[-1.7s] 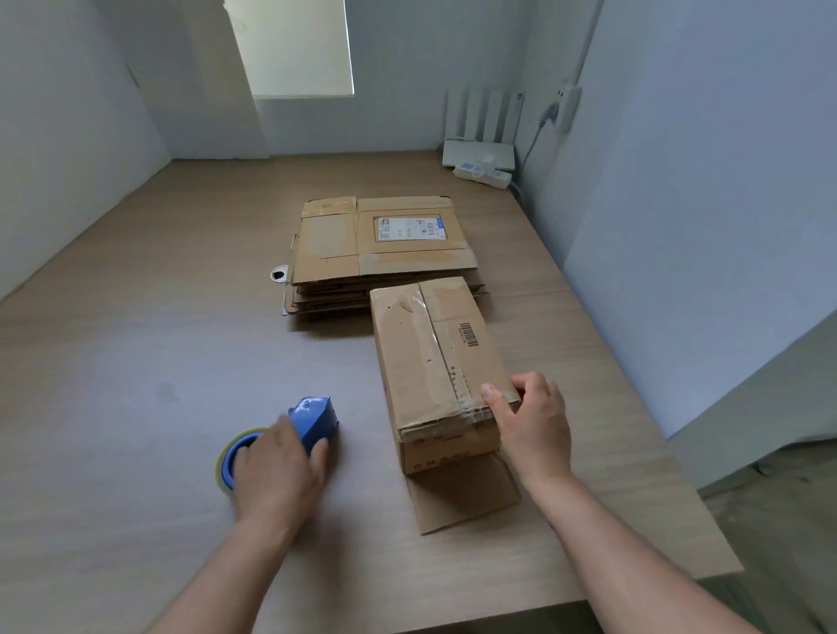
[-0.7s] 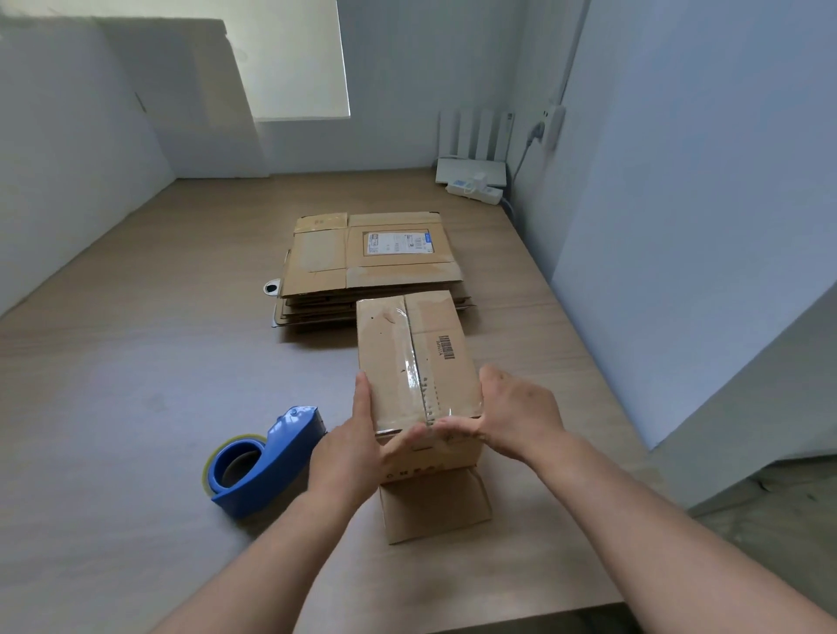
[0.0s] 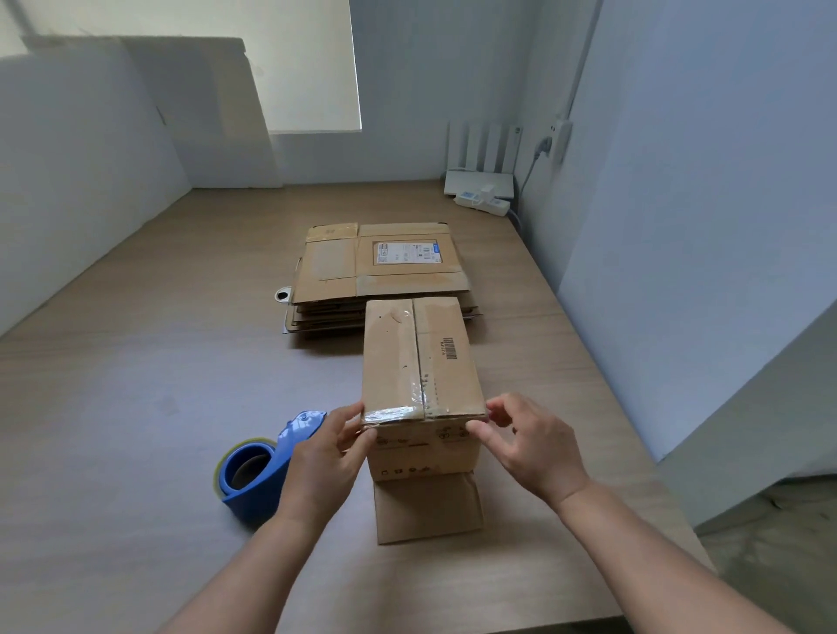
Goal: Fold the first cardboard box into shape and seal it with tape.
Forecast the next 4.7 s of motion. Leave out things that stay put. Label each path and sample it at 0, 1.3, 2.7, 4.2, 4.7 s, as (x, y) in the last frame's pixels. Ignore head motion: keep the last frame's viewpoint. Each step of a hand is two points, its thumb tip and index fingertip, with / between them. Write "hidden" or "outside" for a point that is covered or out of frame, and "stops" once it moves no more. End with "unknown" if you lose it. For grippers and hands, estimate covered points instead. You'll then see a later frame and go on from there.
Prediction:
small cardboard box with barcode: (421, 392) (414, 390) (423, 414) (435, 375) (433, 414)
left hand: (371, 434)/(366, 405) (366, 427)/(349, 434) (372, 380)/(378, 360) (339, 312)/(390, 350) (384, 368)/(379, 384)
right hand: (473, 417)/(488, 412) (471, 429)/(489, 433) (459, 360)/(468, 393) (529, 305)/(496, 342) (468, 386)/(468, 381)

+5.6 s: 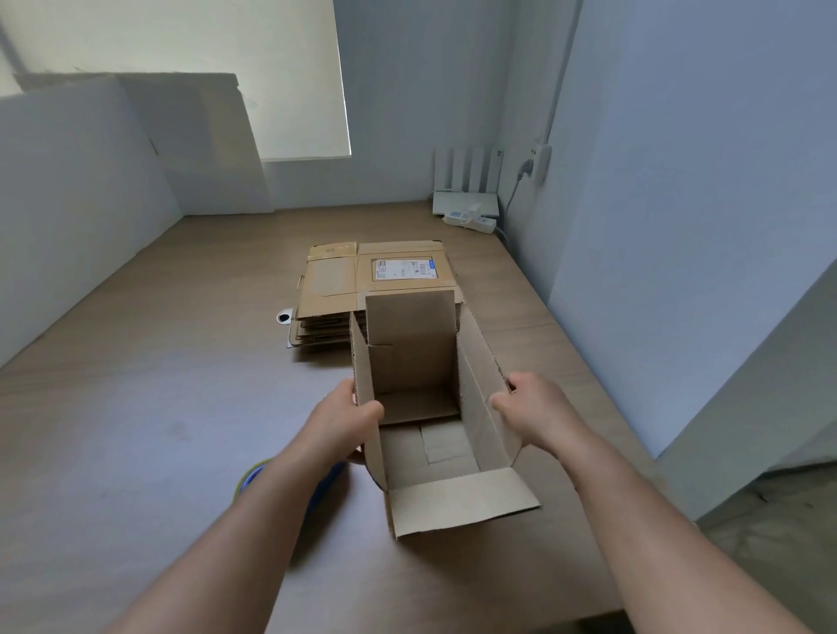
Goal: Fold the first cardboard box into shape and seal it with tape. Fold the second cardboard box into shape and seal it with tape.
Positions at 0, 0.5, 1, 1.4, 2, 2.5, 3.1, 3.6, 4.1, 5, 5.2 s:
small cardboard box with barcode: (429, 418) (417, 366) (300, 375) (101, 518) outside outside outside outside outside stops
left hand: (373, 403)/(375, 388) (333, 375)/(331, 391) (212, 468)/(216, 471) outside unknown
right hand: (502, 396)/(511, 406) (492, 357)/(509, 361) (395, 359)/(393, 374) (158, 549)/(176, 550) outside outside outside outside outside outside outside/(218, 594)

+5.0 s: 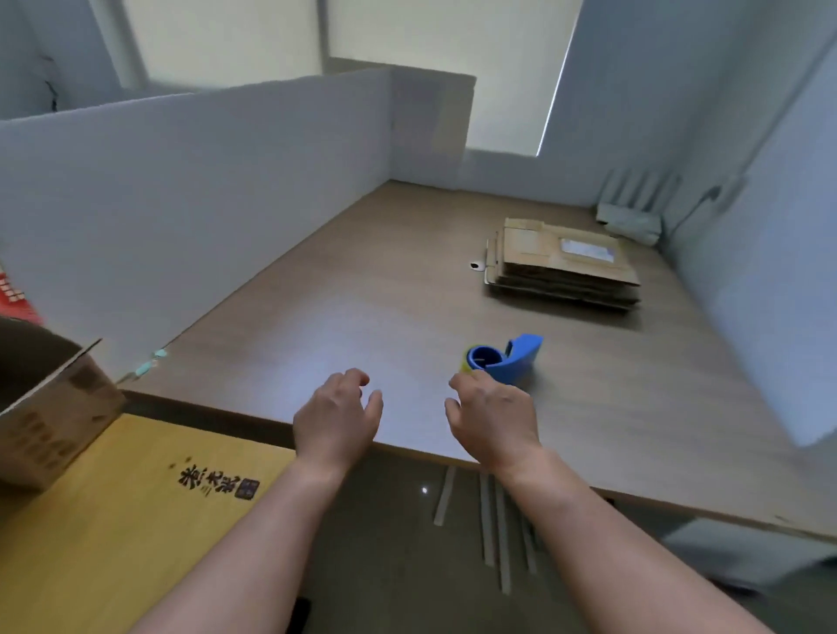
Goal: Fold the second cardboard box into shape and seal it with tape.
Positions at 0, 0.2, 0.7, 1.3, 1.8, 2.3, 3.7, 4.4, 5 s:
cardboard box with shipping label and hands logo: (569, 251) (569, 251) (569, 251) (569, 251) (571, 244) (652, 234) (652, 303) (658, 299) (643, 314)
left hand: (375, 381)/(365, 367) (460, 357)/(448, 345) (596, 303)/(582, 292) (572, 258)/(551, 236) (549, 278)/(519, 257) (585, 226)/(580, 238) (619, 288)/(568, 247) (638, 285)/(603, 265) (606, 311)/(591, 285)
right hand: (453, 385)/(454, 376) (535, 372)/(534, 365) (662, 319)/(651, 311) (629, 276)/(650, 261) (611, 284)/(645, 277) (717, 238)/(735, 228) (687, 292)/(705, 251) (683, 295)/(679, 279) (676, 325)/(676, 306)

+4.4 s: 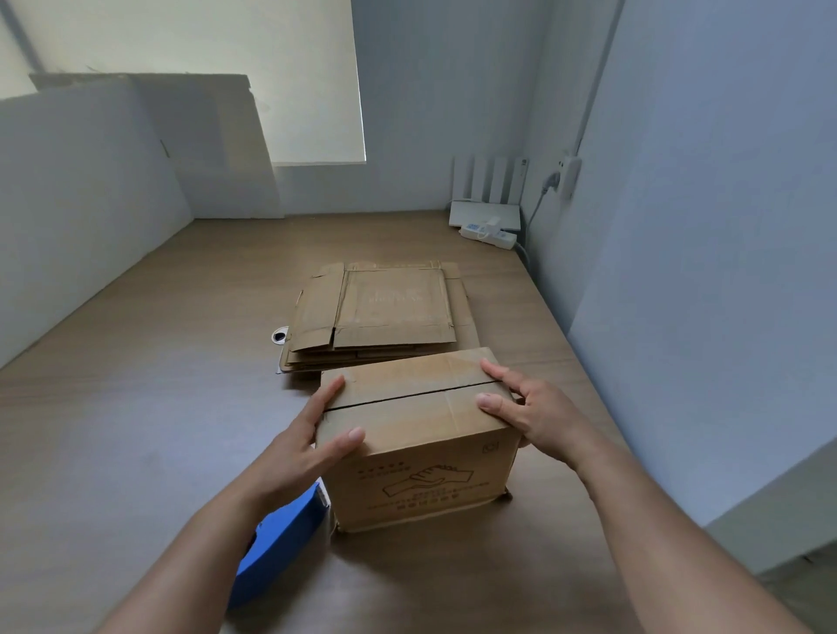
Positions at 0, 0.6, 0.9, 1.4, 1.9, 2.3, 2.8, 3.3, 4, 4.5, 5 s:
blue tape dispenser: (277, 546) (277, 546) (277, 546) (254, 527) (235, 510) (337, 370) (377, 410) (389, 405) (381, 419) (394, 414) (395, 411)
cardboard box with shipping label and hands logo: (418, 438) (419, 448) (408, 438) (407, 441) (405, 444) (407, 445) (415, 459) stops
left hand: (367, 438)/(349, 375) (372, 445)/(352, 399) (360, 434)/(343, 390) (259, 505)/(214, 523) (247, 520)/(217, 538) (340, 391)/(322, 387) (376, 431)/(371, 410) (399, 415)/(383, 401) (419, 409)/(383, 401) (432, 405)/(396, 394) (432, 402)/(397, 393)
right hand: (475, 396)/(479, 356) (483, 431)/(486, 391) (462, 413)/(472, 378) (460, 414)/(474, 382) (458, 418)/(472, 384) (458, 417)/(472, 381) (468, 401)/(461, 360) (449, 387)/(446, 397) (514, 402)/(505, 409) (516, 411)/(509, 412) (519, 405)/(525, 429)

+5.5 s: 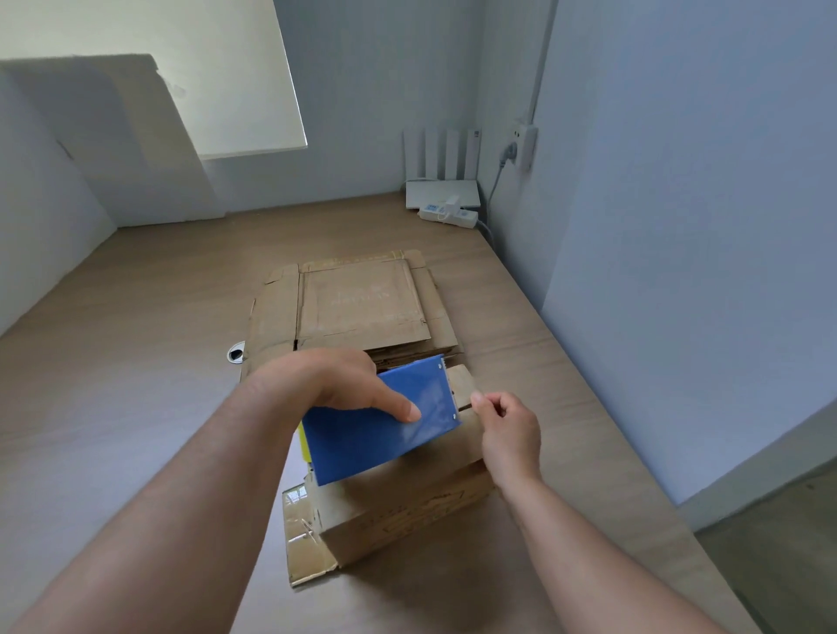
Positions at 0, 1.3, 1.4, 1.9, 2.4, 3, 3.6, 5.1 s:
blue tape dispenser: (377, 425) (170, 527) (178, 525) (205, 528) (199, 542) stops
cardboard box with shipping label and hands logo: (399, 481) (389, 470) (387, 465) (390, 470) (394, 468) (398, 460) (396, 468) (415, 473)
left hand: (421, 407)/(373, 407) (202, 509)/(175, 499) (199, 509)/(171, 509) (212, 536)/(191, 534) (314, 445)/(289, 431) (356, 422)/(302, 460) (288, 456)/(297, 449) (412, 544)/(361, 442)
right hand: (479, 392)/(475, 406) (471, 391)/(466, 409) (469, 389)/(465, 406) (471, 397)/(467, 416) (471, 395)/(468, 414) (404, 409)/(474, 387) (474, 379)/(480, 413) (431, 521)/(412, 451)

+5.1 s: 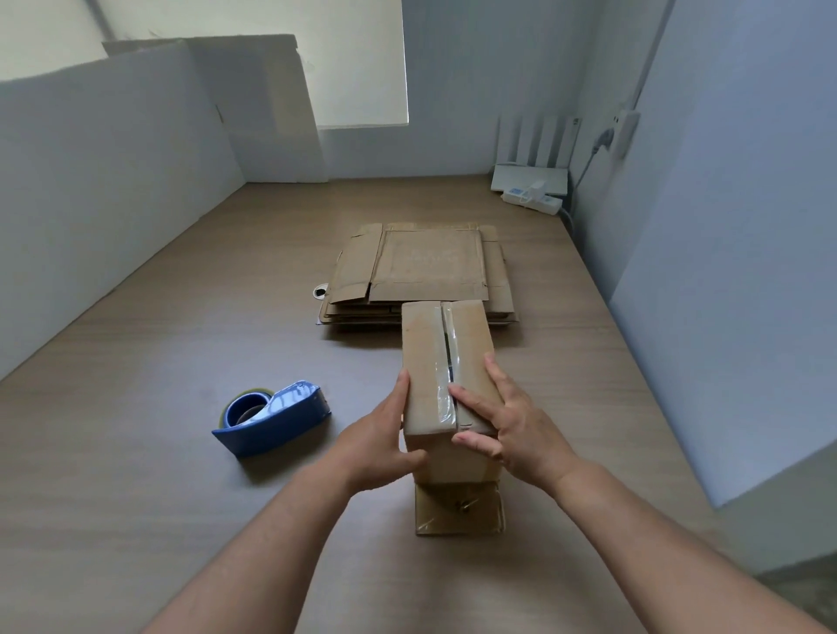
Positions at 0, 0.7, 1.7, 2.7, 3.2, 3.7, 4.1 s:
blue tape dispenser: (272, 418) (279, 406) (357, 410) (283, 407) (286, 409) (326, 418) (326, 420)
left hand: (435, 450)/(408, 360) (301, 420)/(269, 408) (360, 432)/(375, 411) (298, 419)/(288, 416) (309, 411)/(293, 415) (356, 419)/(327, 417) (356, 421)/(325, 418)
right hand: (454, 435)/(449, 375) (447, 419)/(448, 366) (433, 366)/(430, 372) (520, 399)/(524, 413) (511, 407)/(511, 420) (510, 423)/(511, 437) (505, 398)/(498, 395)

